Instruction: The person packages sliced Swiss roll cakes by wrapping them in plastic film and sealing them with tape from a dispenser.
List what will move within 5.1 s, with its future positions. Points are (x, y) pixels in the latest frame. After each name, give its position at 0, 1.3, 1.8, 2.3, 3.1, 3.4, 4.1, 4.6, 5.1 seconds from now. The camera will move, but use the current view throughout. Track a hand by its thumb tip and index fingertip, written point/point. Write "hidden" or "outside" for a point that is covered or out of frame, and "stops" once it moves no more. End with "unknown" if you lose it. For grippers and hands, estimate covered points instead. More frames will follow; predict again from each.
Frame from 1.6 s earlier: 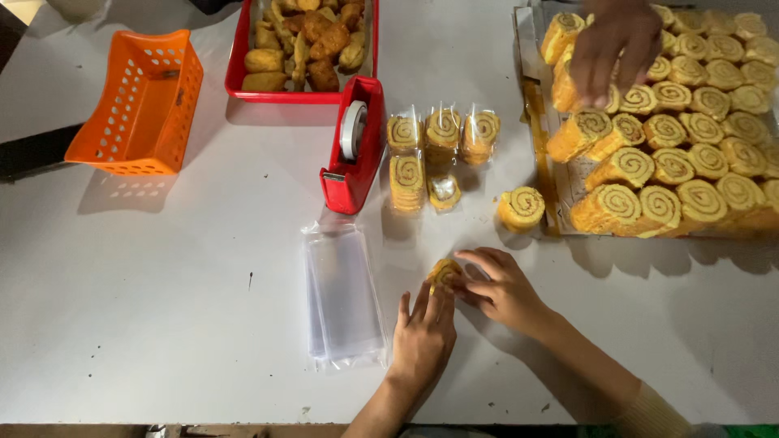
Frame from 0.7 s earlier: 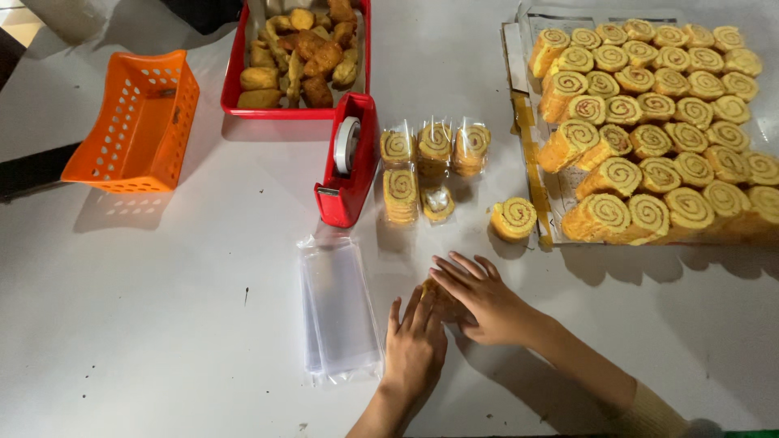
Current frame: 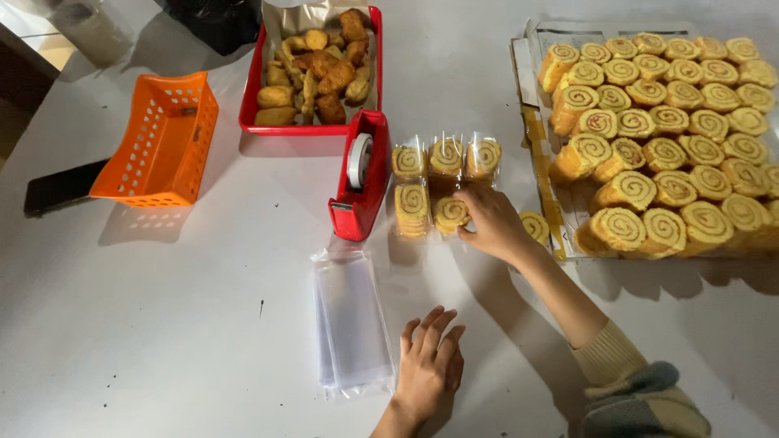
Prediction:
Swiss roll slice: (533, 226) (533, 226) (533, 226) (533, 226) (522, 228) (482, 282) (465, 320) stops
clear plastic film sheet: (354, 320) (350, 318) (354, 320) (436, 339) (455, 323) (449, 313) (455, 316) (459, 312) (458, 306)
left hand: (453, 348)/(462, 329) (334, 321)/(338, 304) (326, 330)/(330, 308) (372, 340)/(377, 319) (455, 385)/(452, 349) (449, 379)/(451, 351) (450, 366)/(452, 362) (476, 350)/(456, 321) (446, 317)/(447, 315)
right hand: (457, 229)/(455, 197) (381, 303)/(392, 310) (384, 296)/(386, 301) (468, 316)/(475, 328) (517, 245)/(530, 208) (486, 300)/(484, 251) (472, 355)/(461, 309) (485, 331)/(481, 326) (474, 350)/(470, 327)

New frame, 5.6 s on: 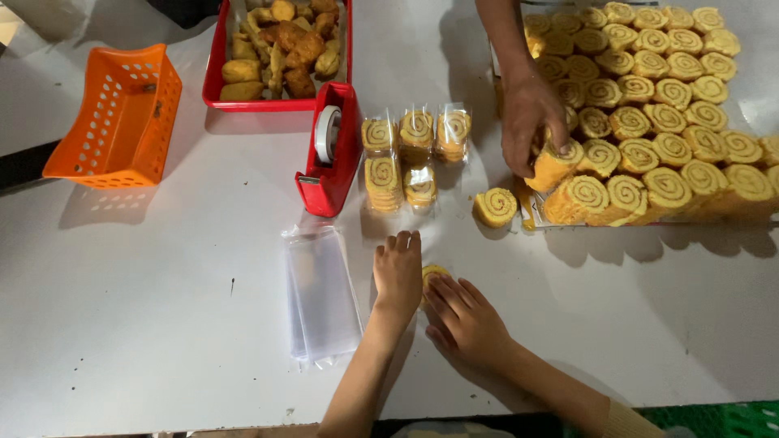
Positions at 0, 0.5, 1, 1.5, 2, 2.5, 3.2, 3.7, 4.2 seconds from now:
Swiss roll slice: (433, 282) (432, 285) (430, 285) (431, 288) (430, 283) (417, 275) (413, 277) (406, 287) (410, 281)
clear plastic film sheet: (428, 271) (432, 281) (429, 283) (431, 286) (430, 281) (418, 274) (414, 277) (407, 286) (411, 281)
left hand: (413, 267)/(416, 232) (421, 274)/(429, 271) (434, 304)/(436, 294) (427, 303)/(434, 304) (421, 308)/(430, 295) (409, 300)/(416, 283) (426, 307)/(412, 285) (427, 310)/(414, 298) (430, 309)/(417, 298)
right hand: (428, 328)/(426, 291) (428, 325)/(427, 289) (437, 320)/(432, 286) (444, 307)/(443, 293) (445, 298)/(443, 294) (386, 227)/(375, 206) (308, 175)/(313, 181) (309, 195)/(314, 208) (310, 194)/(314, 206)

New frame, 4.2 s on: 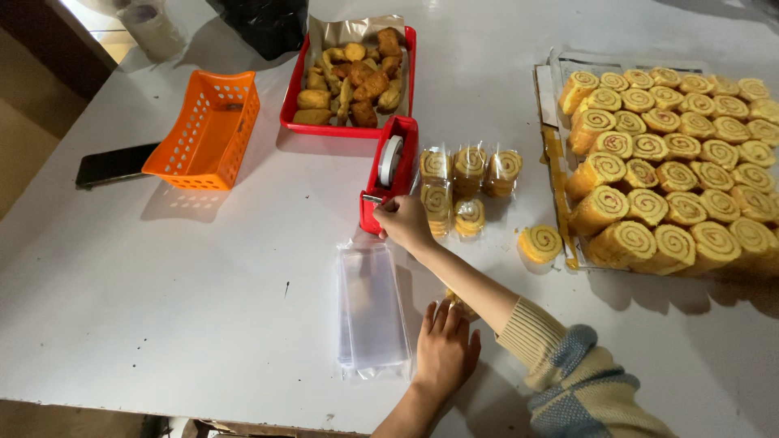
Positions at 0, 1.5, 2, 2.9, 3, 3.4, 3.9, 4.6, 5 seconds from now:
Swiss roll slice: (460, 303) (465, 302) (464, 300) (465, 298) (467, 298) (468, 303) (483, 229) (471, 211) (471, 211)
clear plastic film sheet: (460, 303) (465, 302) (464, 300) (465, 298) (467, 298) (468, 303) (483, 229) (471, 211) (471, 211)
left hand: (477, 333)/(465, 320) (463, 330)/(465, 308) (458, 328)/(465, 311) (457, 325)/(468, 313) (458, 325)/(469, 313) (459, 329)/(466, 318) (456, 329)/(465, 315) (378, 310)/(375, 290) (356, 315)/(357, 291)
right hand: (377, 212)/(381, 222) (474, 302)/(478, 303) (475, 314)/(480, 310) (472, 312)/(476, 302) (474, 318)/(473, 304) (472, 323)/(468, 273) (487, 234)/(491, 230) (390, 286)/(402, 299) (392, 290)/(408, 301)

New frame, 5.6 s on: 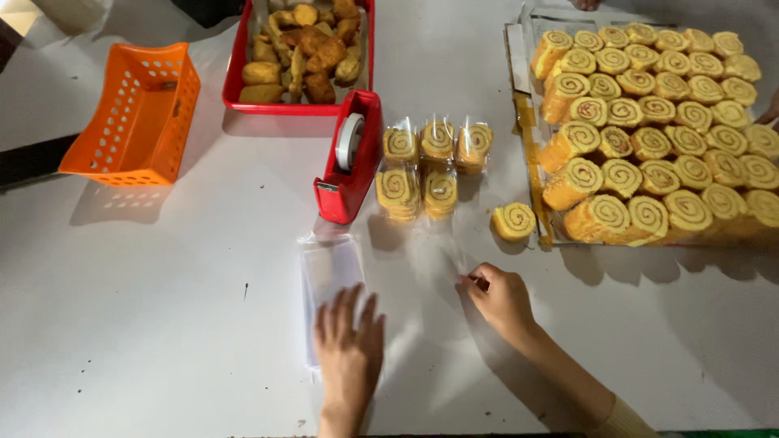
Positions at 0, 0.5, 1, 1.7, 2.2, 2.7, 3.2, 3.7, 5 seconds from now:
Swiss roll slice: (515, 219) (515, 218) (511, 218) (502, 244) (462, 285) (458, 284) (464, 279) (460, 279) (461, 272)
clear plastic film sheet: (438, 282) (462, 286) (462, 283) (461, 282) (459, 283) (453, 280) (457, 275) (453, 272) (455, 265)
left hand: (375, 310)/(364, 293) (462, 343)/(466, 332) (457, 343)/(463, 331) (458, 343)/(464, 332) (441, 348)/(459, 334) (432, 344)/(444, 343) (462, 294)/(446, 283) (441, 286)/(441, 287) (433, 254)/(439, 243)
right hand: (461, 281)/(466, 287) (506, 230)/(528, 196) (500, 233)/(519, 197) (500, 258)/(507, 219) (461, 309)/(454, 263) (489, 356)/(471, 286) (483, 285)/(483, 281) (482, 274)/(485, 263) (457, 299)/(457, 282)

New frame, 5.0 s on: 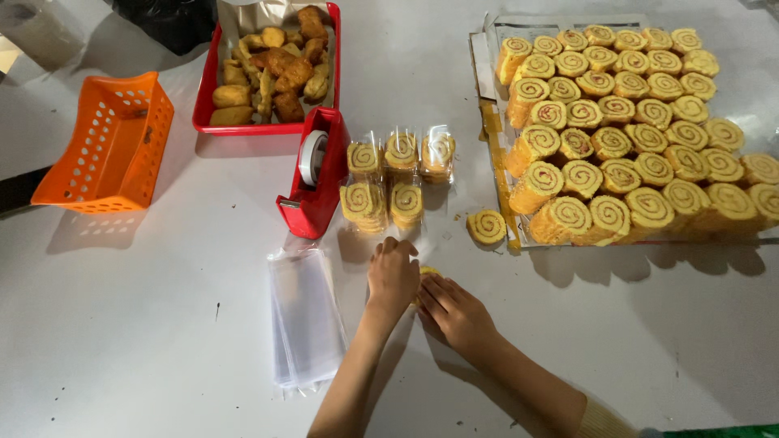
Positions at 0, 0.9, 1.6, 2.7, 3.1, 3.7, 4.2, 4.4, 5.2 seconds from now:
left hand: (400, 262)/(407, 251) (422, 297)/(428, 289) (416, 288)/(419, 281) (421, 293)/(423, 286) (421, 295)/(424, 290) (411, 303)/(418, 289) (407, 312)/(417, 288) (409, 315)/(416, 290) (421, 329)/(424, 296)
right hand: (419, 306)/(419, 290) (430, 302)/(435, 284) (430, 298)/(431, 298) (424, 298)/(423, 289) (432, 289)/(431, 276) (426, 292)/(430, 286) (373, 235)/(366, 224) (302, 201)/(303, 212) (279, 204)/(282, 210)

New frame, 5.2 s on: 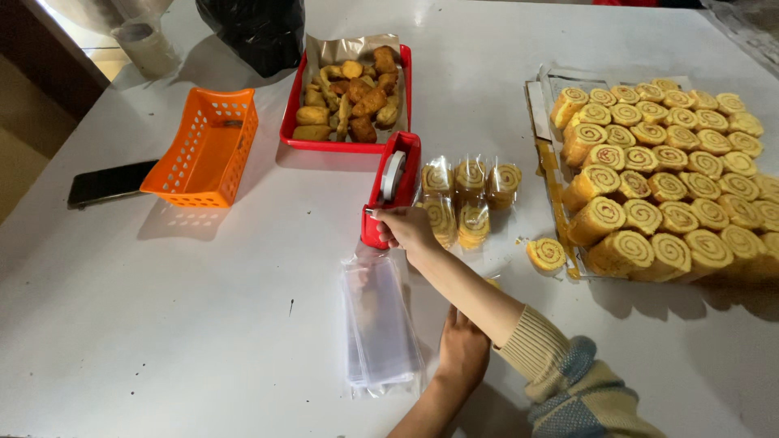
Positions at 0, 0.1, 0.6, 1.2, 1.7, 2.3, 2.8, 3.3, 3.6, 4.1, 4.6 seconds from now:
left hand: (482, 349)/(486, 316) (480, 342)/(491, 318) (481, 343)/(491, 317) (480, 341)/(490, 311) (481, 338)/(489, 306) (481, 338)/(489, 302) (481, 336)/(487, 298) (476, 327)/(485, 304) (483, 318)/(489, 310) stops
right hand: (375, 213)/(376, 218) (379, 222)/(381, 225) (374, 226)/(379, 235) (377, 227)/(380, 235) (376, 228)/(380, 235) (378, 230)/(381, 237) (386, 252)/(384, 254) (506, 300)/(505, 299) (503, 311)/(506, 310) (497, 312)/(501, 310) (495, 310)/(498, 308)

